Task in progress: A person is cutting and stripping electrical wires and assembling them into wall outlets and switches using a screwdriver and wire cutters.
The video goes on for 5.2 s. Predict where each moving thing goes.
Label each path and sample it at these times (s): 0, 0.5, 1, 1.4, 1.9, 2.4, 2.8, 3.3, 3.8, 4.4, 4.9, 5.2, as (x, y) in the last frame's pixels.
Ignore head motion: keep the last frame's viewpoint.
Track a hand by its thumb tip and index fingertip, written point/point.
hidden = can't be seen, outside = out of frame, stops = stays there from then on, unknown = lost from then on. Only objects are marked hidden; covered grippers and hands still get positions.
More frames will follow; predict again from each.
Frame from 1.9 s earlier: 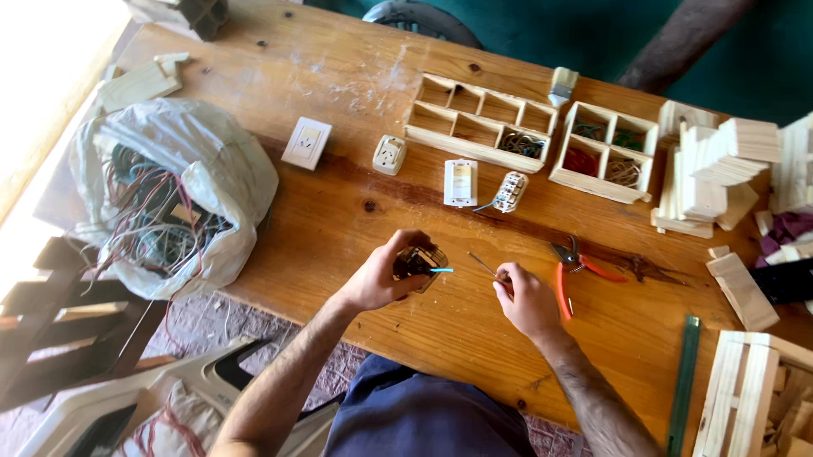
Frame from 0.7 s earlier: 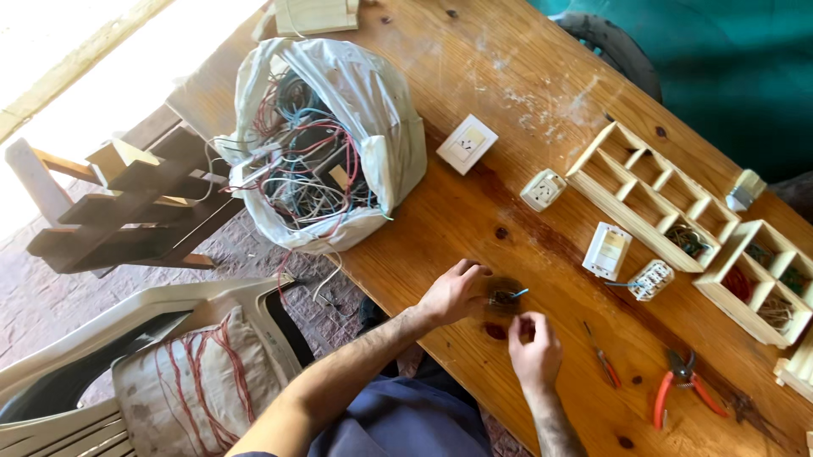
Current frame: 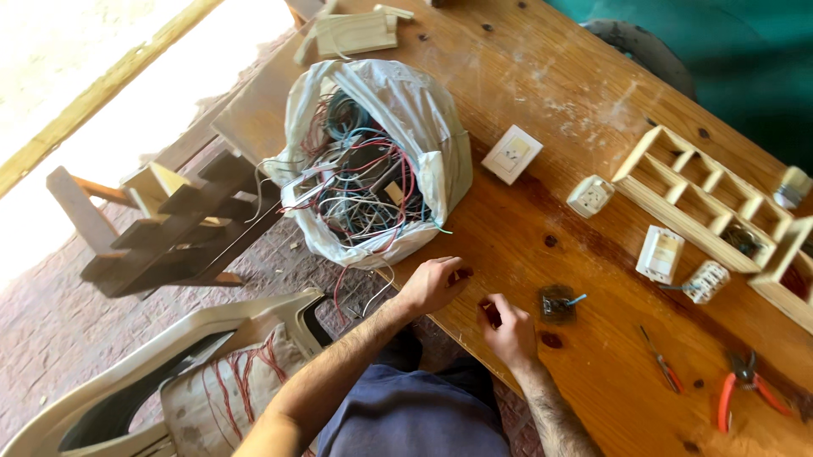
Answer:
orange-handled wire cutters: (743, 380) (743, 380) (743, 380) (745, 379) (771, 381) (586, 320) (507, 294) (477, 273) (435, 270) (438, 278) (415, 293) (419, 298)
short piece of red wire: (340, 300) (340, 300) (340, 300) (340, 300) (340, 300) (340, 300) (340, 300) (340, 300) (340, 300) (334, 288) (374, 280) (373, 299)
left hand: (468, 281)/(469, 273) (555, 318)/(547, 326) (647, 372)/(613, 378) (627, 381)/(621, 379) (522, 324)/(517, 326) (376, 254)/(374, 237) (397, 250)/(395, 229) (386, 244)/(388, 218) (371, 242)/(376, 223) (347, 264)/(337, 263) (372, 288)/(390, 267) (384, 296)/(410, 261)
right hand: (480, 306)/(482, 303) (576, 367)/(582, 366) (718, 415)/(782, 410) (710, 398)/(786, 390) (723, 380)/(752, 401) (541, 340)/(558, 300) (477, 301)/(477, 287) (447, 261)/(454, 246) (403, 268)/(404, 260) (412, 276)/(409, 274) (397, 299)/(398, 305) (408, 323)/(413, 308)

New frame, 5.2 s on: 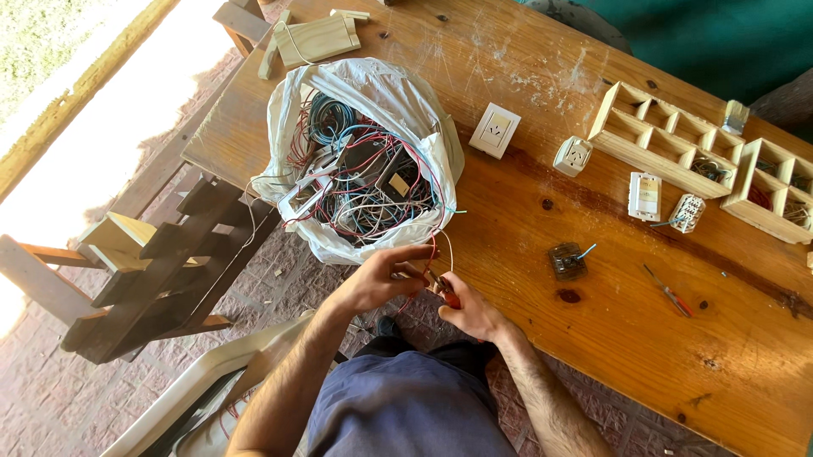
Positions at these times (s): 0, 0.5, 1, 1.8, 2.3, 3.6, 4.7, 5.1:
orange-handled wire cutters: (442, 287) (442, 293) (434, 289) (442, 294) (446, 280) (425, 282) stops
short piece of red wire: (413, 291) (415, 288) (410, 290) (400, 289) (397, 287) (397, 279) stops
left hand: (422, 286)/(437, 247) (422, 289)/(438, 249) (423, 290)/(438, 250) (409, 277)/(421, 246) (404, 267)/(418, 238) (401, 270)/(407, 244) (407, 275)/(407, 281) (402, 273)/(403, 281)
right hand: (440, 312)/(440, 297) (436, 305)/(434, 301) (426, 300)/(432, 296) (440, 309)/(455, 315) (456, 292)/(419, 266) (418, 293)/(418, 286) (427, 298)/(412, 282) (424, 303)/(404, 278)

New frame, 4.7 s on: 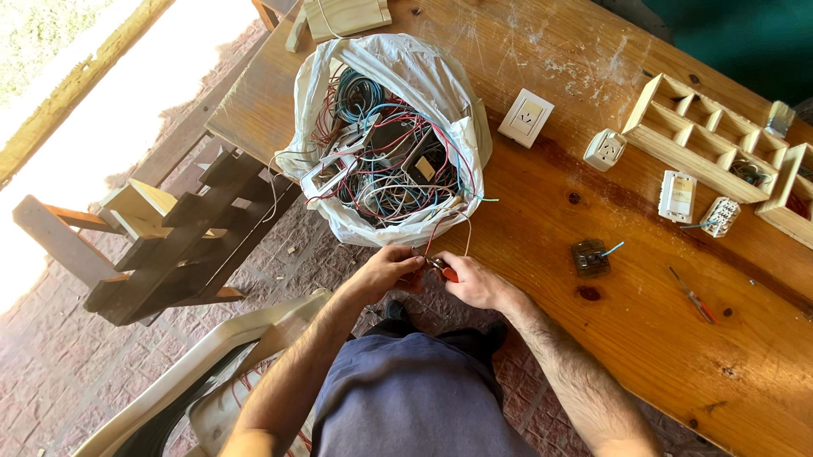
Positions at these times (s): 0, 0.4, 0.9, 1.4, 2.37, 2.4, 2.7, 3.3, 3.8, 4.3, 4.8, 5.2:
orange-handled wire cutters: (443, 269) (438, 268) (433, 264) (436, 265) (433, 267) (433, 266) (431, 265) (430, 265) (429, 263) (428, 261) (450, 275) (547, 294)
short piece of red wire: (423, 264) (422, 262) (419, 257) (419, 255) (417, 255) (417, 255) (416, 255) (414, 256) (413, 255) (411, 251) (415, 257) (456, 246)
left hand: (425, 259)/(425, 266) (421, 257)/(421, 265) (421, 255)/(420, 262) (422, 255)/(416, 263) (419, 256)/(417, 264) (419, 256)/(417, 265) (414, 254)/(415, 261) (412, 252)/(414, 258) (413, 253)/(414, 259) (414, 250)/(414, 256) (412, 255)/(418, 261) (452, 244)/(462, 246)
right hand: (445, 284)/(430, 267) (442, 289)/(422, 262) (437, 290)/(414, 254) (442, 286)/(418, 259) (439, 291)/(413, 254) (440, 291)/(413, 252) (431, 293)/(406, 241) (438, 289)/(412, 254) (438, 286)/(410, 251) (431, 287)/(409, 242) (457, 303)/(434, 290) (541, 316)/(531, 301)

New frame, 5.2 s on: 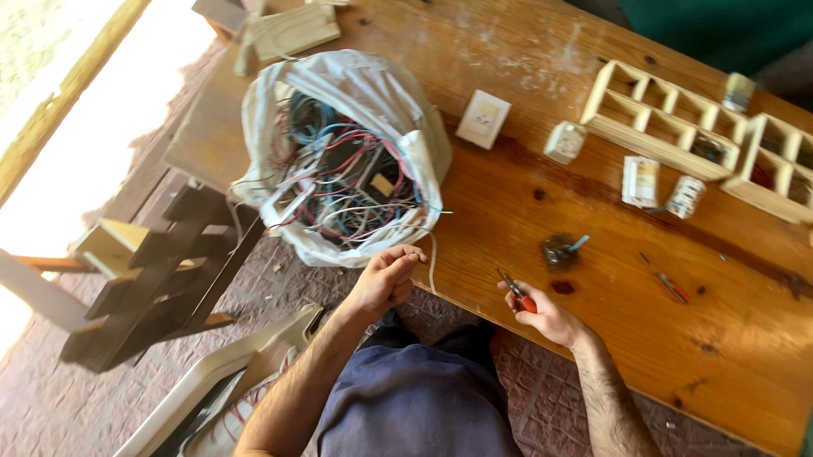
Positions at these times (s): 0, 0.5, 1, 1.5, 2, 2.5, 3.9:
orange-handled wire cutters: (518, 293) (611, 310) (637, 315) (650, 306) (656, 303) (653, 294) (652, 290)
short piece of red wire: (419, 258) (529, 260) (587, 266) (628, 286) (640, 285) (653, 280) (639, 274)
left hand: (415, 256)/(425, 256) (525, 273)/(538, 267) (592, 273)/(590, 270) (638, 294)/(629, 287) (644, 296)/(641, 284) (656, 286)/(654, 267) (645, 280)/(649, 277)
right hand: (514, 316)/(503, 302) (594, 323)/(591, 316) (629, 336)/(619, 323) (640, 316)/(645, 284) (646, 315)/(642, 282) (647, 308)/(639, 280) (652, 305)/(644, 275)

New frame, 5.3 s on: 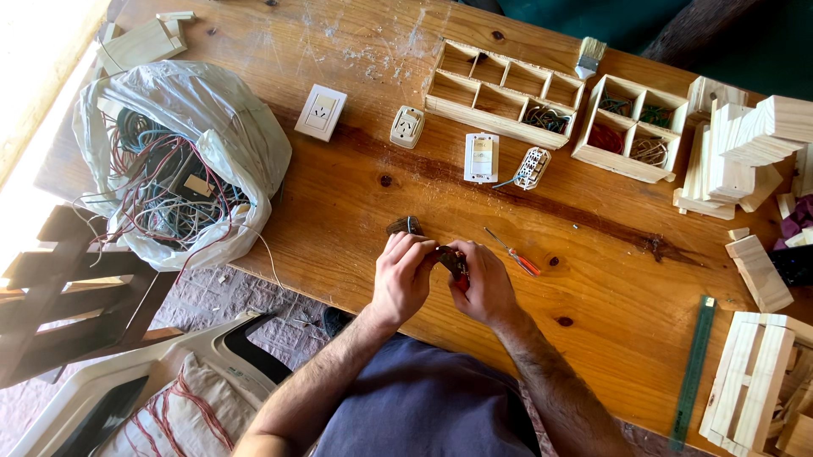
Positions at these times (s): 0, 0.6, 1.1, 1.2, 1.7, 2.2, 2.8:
orange-handled wire cutters: (456, 264) (459, 267) (464, 273) (464, 270) (464, 271) (463, 272) (482, 262)
left hand: (441, 250)/(438, 247) (444, 253)/(438, 249) (447, 259)/(444, 266) (446, 259)/(443, 263) (447, 258)/(446, 257) (445, 257)/(451, 253) (442, 257)/(447, 250)
right hand: (451, 271)/(447, 243) (455, 269)/(450, 246) (460, 274)/(450, 250) (460, 274)/(452, 250) (459, 271)/(451, 249) (455, 274)/(449, 264) (463, 270)/(456, 261)

